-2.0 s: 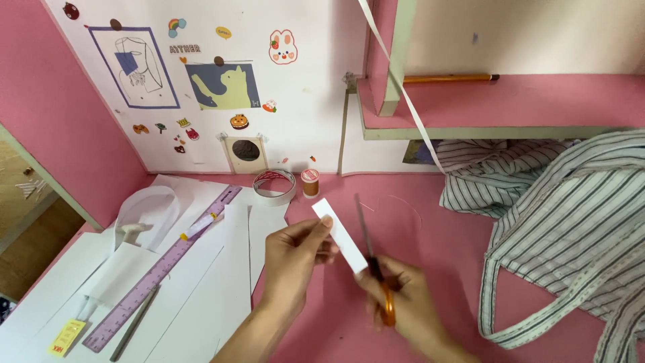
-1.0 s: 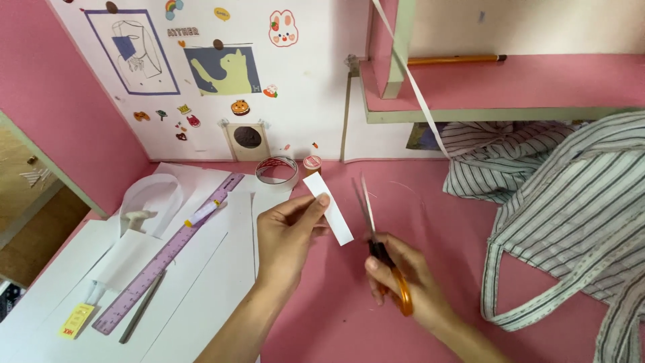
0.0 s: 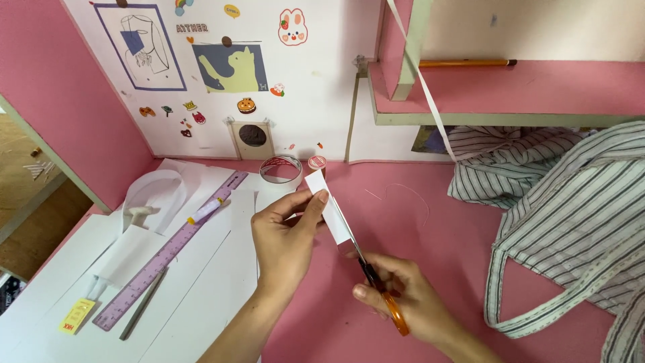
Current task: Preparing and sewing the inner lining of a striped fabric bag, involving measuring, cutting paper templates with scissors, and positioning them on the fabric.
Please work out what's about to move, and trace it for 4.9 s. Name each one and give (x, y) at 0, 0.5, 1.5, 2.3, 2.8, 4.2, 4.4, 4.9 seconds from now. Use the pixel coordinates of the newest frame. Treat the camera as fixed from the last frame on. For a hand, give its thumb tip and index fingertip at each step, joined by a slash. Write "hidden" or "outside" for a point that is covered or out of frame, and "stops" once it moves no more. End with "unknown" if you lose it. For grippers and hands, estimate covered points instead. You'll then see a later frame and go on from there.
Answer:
white paper strip: (329, 207) (327, 210) (327, 211) (332, 200) (340, 204) (331, 201) (332, 204) (344, 213)
left hand: (323, 193)/(327, 193) (321, 195)/(324, 193) (322, 195)/(327, 194) (337, 209)/(332, 194) (337, 208)/(335, 198) (330, 199)/(331, 195) (331, 200)/(336, 202) (342, 209)/(346, 211)
right hand: (354, 290)/(343, 257) (347, 290)/(339, 256) (347, 289)/(341, 265) (355, 280)/(348, 254) (353, 282)/(350, 251) (347, 280)/(350, 276) (351, 283)/(346, 257) (351, 278)/(349, 268)

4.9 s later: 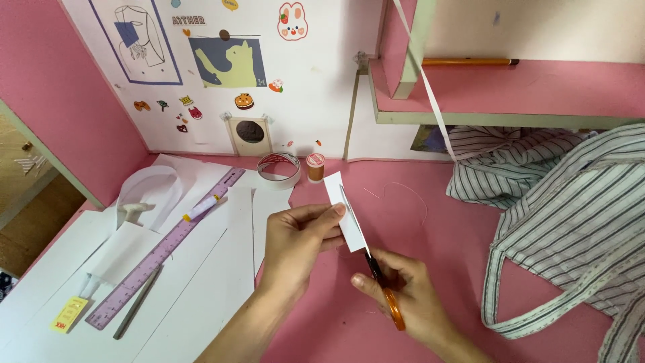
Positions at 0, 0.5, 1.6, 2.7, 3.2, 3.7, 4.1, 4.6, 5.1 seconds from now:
orange-handled scissors: (373, 265) (373, 264) (378, 270) (372, 266) (382, 270) (381, 277) (376, 270) (377, 267) (376, 261)
white paper strip: (345, 212) (343, 211) (351, 226) (345, 228) (358, 238) stops
left hand: (343, 208)/(347, 210) (341, 206)/(344, 210) (347, 211)/(352, 213) (332, 199)/(339, 203) (346, 208)/(351, 212) (346, 208)/(350, 214) (343, 208)/(349, 214) (349, 212)/(355, 220) (345, 215)/(351, 221)
right hand: (352, 278)/(348, 268) (349, 278)/(349, 258) (359, 279)/(350, 249) (356, 277)/(347, 252) (354, 278)/(349, 251) (352, 272)/(346, 250) (352, 274)/(346, 250) (357, 279)/(349, 254) (355, 272)/(349, 259)

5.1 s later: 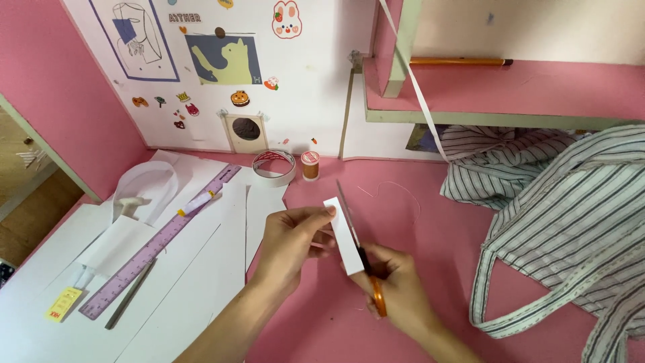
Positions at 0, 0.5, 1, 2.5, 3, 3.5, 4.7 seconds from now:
orange-handled scissors: (364, 259) (414, 227) (379, 241) (360, 262) stops
white paper strip: (344, 236) (368, 223) (326, 191) (317, 179) (316, 179) (312, 184) (327, 196)
left hand: (333, 212)/(339, 219) (336, 223)/(344, 200) (340, 212)/(342, 204) (327, 200)/(324, 191) (324, 200)/(322, 191) (315, 190)/(322, 191) (330, 202)/(336, 207)
right hand: (343, 269)/(337, 257) (380, 238)/(393, 210) (366, 245)/(373, 243) (338, 277)/(339, 253) (333, 278)/(333, 260) (338, 279)/(337, 258) (336, 274)/(343, 270)

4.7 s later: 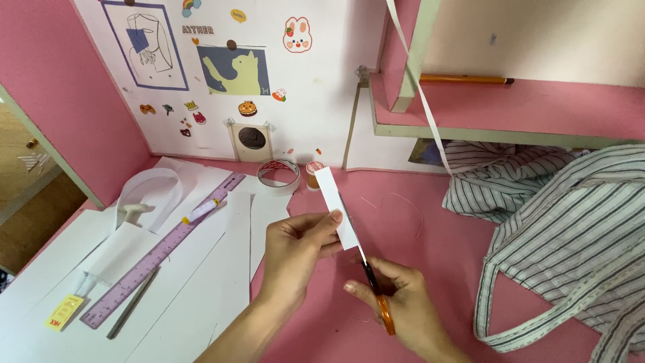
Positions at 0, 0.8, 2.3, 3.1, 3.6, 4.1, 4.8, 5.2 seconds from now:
white paper strip: (337, 208) (341, 218) (347, 225) (347, 224) (346, 238) (350, 243) stops
right hand: (343, 285)/(349, 282) (350, 284)/(349, 277) (352, 282)/(346, 262) (352, 280)/(346, 254) (351, 286)/(344, 266) (353, 284)/(347, 263) (351, 285)/(343, 268) (347, 283)/(342, 275)

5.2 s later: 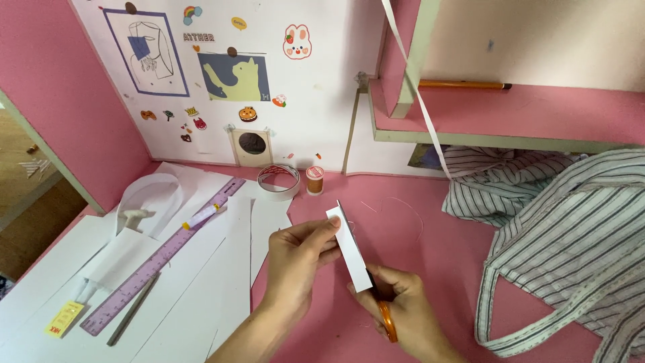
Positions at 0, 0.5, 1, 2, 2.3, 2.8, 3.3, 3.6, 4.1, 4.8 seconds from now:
orange-handled scissors: (373, 285) (371, 287) (401, 248) (399, 241) (396, 243) (402, 238) (396, 248) (384, 275) (390, 256) (390, 256)
white paper strip: (349, 249) (347, 247) (291, 235) (300, 226) (332, 199) (329, 191) stops
white paper strip: hidden hidden hidden (276, 290) (276, 290) (276, 290) (276, 290) (268, 282) (359, 266) (352, 277)
left hand: (339, 220)/(345, 227) (337, 222)/(342, 226) (279, 204)/(277, 188) (343, 273)/(321, 243) (370, 241)/(343, 209) (378, 278)/(374, 271) (311, 207)/(306, 205) (262, 278)/(276, 251) (339, 255)/(343, 251) (322, 273)/(334, 252)
right hand: (349, 289)/(344, 281) (347, 287)/(341, 279) (381, 256)/(390, 237) (394, 258)/(420, 244) (392, 257)/(418, 242) (395, 257)/(424, 247) (408, 262)/(416, 249) (377, 297)/(402, 268) (385, 262)/(385, 253) (443, 267)/(436, 262)

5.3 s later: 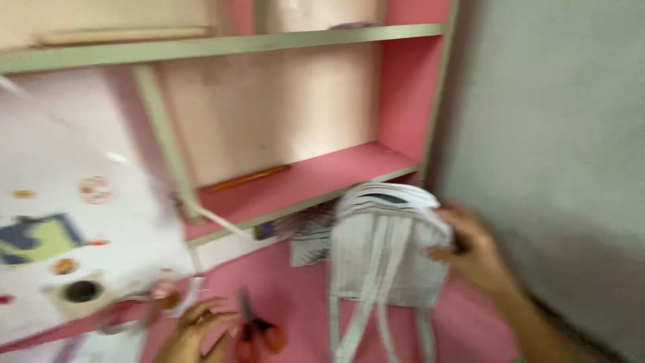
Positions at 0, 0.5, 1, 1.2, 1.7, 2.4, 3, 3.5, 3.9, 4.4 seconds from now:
orange-handled scissors: (254, 327) (254, 327) (254, 327) (254, 327) (254, 327) (254, 327) (254, 327) (249, 310) (191, 313) (191, 313)
striped fabric bag: (388, 247) (456, 241) (464, 242) stops
loose striped fabric: (308, 235) (308, 235) (340, 233) (336, 240) (332, 242) (330, 237) (316, 264) (315, 267) (318, 266) (315, 246)
left hand: (228, 324)/(234, 313) (333, 274)/(344, 257) (303, 221)/(313, 215) (306, 269)/(308, 245) (303, 250)/(306, 250) (276, 262)/(282, 249) (268, 300)/(264, 292) (277, 348)/(286, 326) (277, 324)/(263, 296) (243, 255)/(243, 247)
right hand: (430, 247)/(438, 207) (495, 233)/(501, 211) (526, 232)/(524, 203) (501, 238)/(509, 226) (346, 295)/(344, 245) (373, 221)/(375, 212) (322, 286)/(301, 267) (353, 240)/(338, 211) (337, 242)/(320, 219) (343, 219)/(319, 193)

